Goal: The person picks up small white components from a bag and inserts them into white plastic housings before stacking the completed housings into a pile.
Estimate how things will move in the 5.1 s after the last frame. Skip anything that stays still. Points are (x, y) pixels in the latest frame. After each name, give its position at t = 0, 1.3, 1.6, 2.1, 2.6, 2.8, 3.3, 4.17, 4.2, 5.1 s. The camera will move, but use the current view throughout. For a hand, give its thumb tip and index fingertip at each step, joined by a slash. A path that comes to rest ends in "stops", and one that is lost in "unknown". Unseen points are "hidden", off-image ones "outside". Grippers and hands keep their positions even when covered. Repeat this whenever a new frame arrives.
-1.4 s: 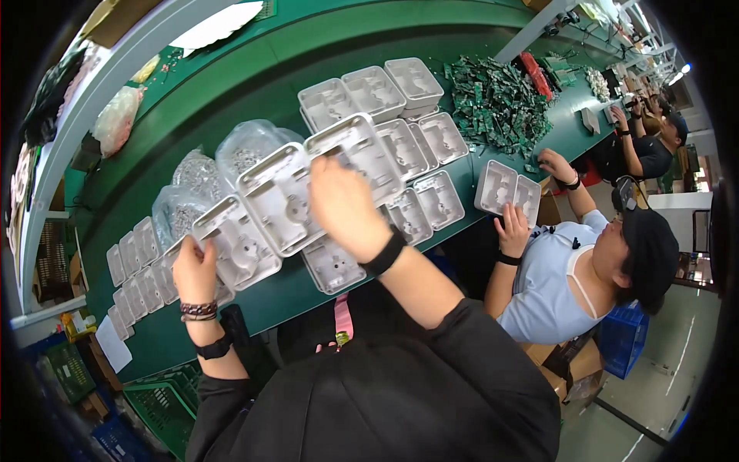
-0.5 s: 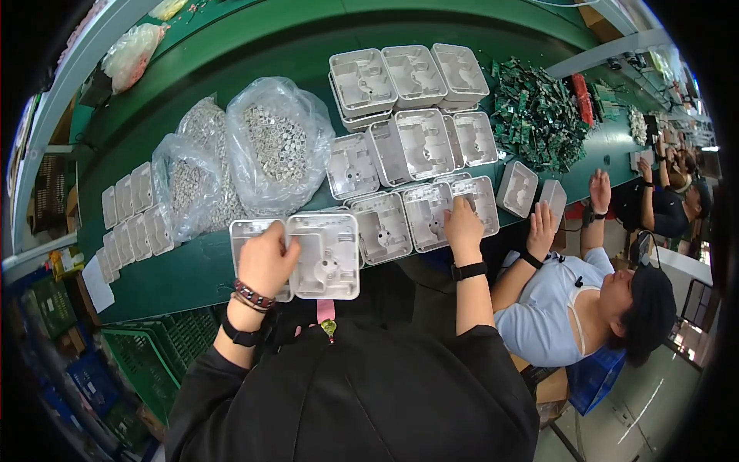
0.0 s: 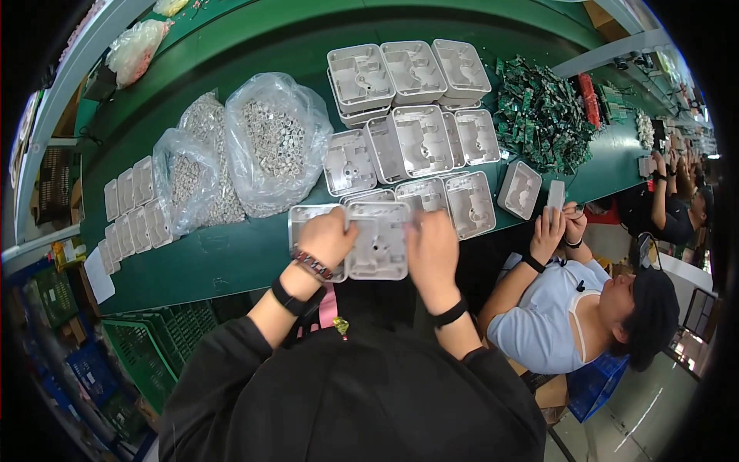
white plastic housing: (315, 240) (501, 168) (466, 146) (503, 135) (487, 136) (479, 136) (454, 137) stops
white plastic housing: (378, 240) (552, 162) (498, 129) (506, 129) (499, 130) (496, 130) (489, 131) stops
white plastic housing: (109, 256) (109, 256) (109, 256) (109, 256) (121, 250) (119, 246) (129, 255) (162, 269) (163, 269) (125, 273)
white plastic housing: (114, 243) (114, 243) (114, 243) (114, 243) (114, 243) (116, 241) (134, 255) (183, 262) (183, 262) (152, 259)
white plastic housing: (125, 236) (125, 236) (125, 236) (125, 236) (125, 236) (130, 234) (154, 253) (214, 253) (215, 254) (200, 257)
white plastic housing: (140, 230) (140, 230) (140, 230) (140, 230) (140, 230) (148, 227) (175, 254) (247, 247) (247, 248) (205, 249)
white plastic housing: (159, 223) (159, 223) (159, 223) (159, 223) (159, 223) (168, 219) (201, 256) (285, 242) (285, 243) (249, 237)
left hand: (354, 223)/(337, 227) (269, 214)/(270, 214) (233, 238)/(235, 240) (146, 260)/(138, 258) (118, 252)/(111, 252) (116, 244)/(109, 244) (123, 242)/(123, 249) (182, 253)/(173, 253) (180, 255)/(172, 254) (139, 256)/(133, 255)
right hand: (412, 228)/(425, 215) (525, 163)/(529, 167) (480, 135)/(487, 137) (490, 126)/(503, 123) (160, 233)/(164, 220) (162, 228)/(172, 218) (187, 266)/(199, 255) (264, 245)/(273, 243) (263, 245)/(271, 243) (238, 245)/(238, 237)

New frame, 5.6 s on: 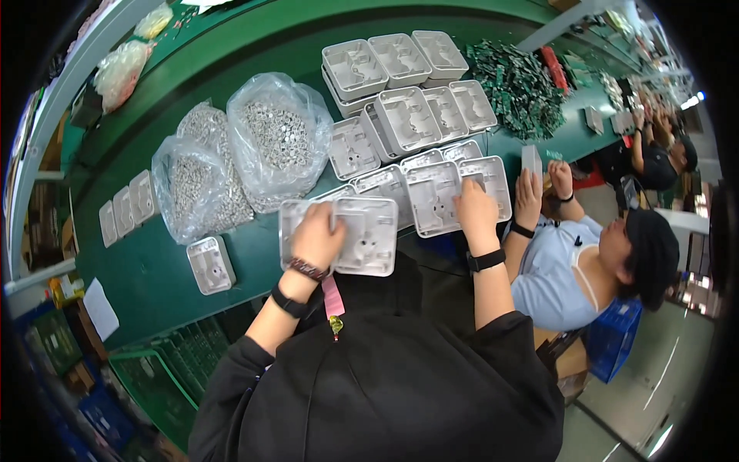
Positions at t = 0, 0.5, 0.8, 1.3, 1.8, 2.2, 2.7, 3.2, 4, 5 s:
white plastic housing: (306, 234) (335, 219) (342, 212) (349, 218) stops
white plastic housing: (365, 236) (389, 195) stops
white plastic housing: (211, 264) (211, 264) (211, 264) (211, 264) (213, 264) (216, 265) (259, 247) (241, 254) (268, 246) (520, 78)
white plastic housing: (435, 199) (436, 178) (448, 172) (438, 178) stops
white plastic housing: (485, 189) (478, 166) (485, 161) (471, 167) stops
white plastic housing: (109, 223) (109, 223) (109, 223) (109, 223) (109, 223) (110, 225) (132, 284) (160, 300) (173, 295) (154, 246)
white plastic housing: (124, 210) (124, 210) (124, 210) (124, 210) (132, 205) (132, 210) (157, 270) (189, 288) (204, 285) (196, 227)
white plastic housing: (142, 196) (142, 196) (142, 196) (142, 196) (142, 196) (144, 201) (167, 261) (211, 277) (233, 267) (477, 87)
left hand: (335, 220)/(325, 215) (368, 195)/(351, 191) (379, 197)/(349, 188) (161, 253)/(152, 251) (146, 194)/(121, 188) (148, 197)/(124, 189) (179, 255)/(151, 246) (218, 275)/(182, 268) (197, 281)/(190, 282) (172, 238)/(160, 243)
right hand: (450, 198)/(461, 189) (450, 180)/(461, 168) (455, 173)/(469, 155) (331, 201)/(342, 183) (230, 267)/(230, 240) (242, 262)/(232, 238) (290, 243)/(274, 216) (265, 256)/(255, 235) (256, 251)/(261, 250) (493, 81)/(502, 89)

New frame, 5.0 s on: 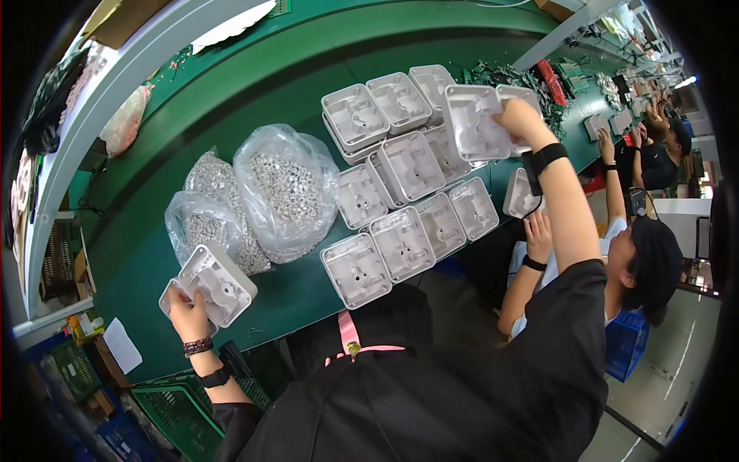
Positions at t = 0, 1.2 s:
white plastic housing: (520, 113) (489, 135)
white plastic housing: (179, 301) (370, 95)
white plastic housing: (218, 284) (417, 89)
white plastic housing: (477, 121) (452, 152)
left hand: (195, 291)/(183, 296) (392, 86)/(373, 82)
right hand: (493, 116)/(502, 123) (460, 142)/(470, 140)

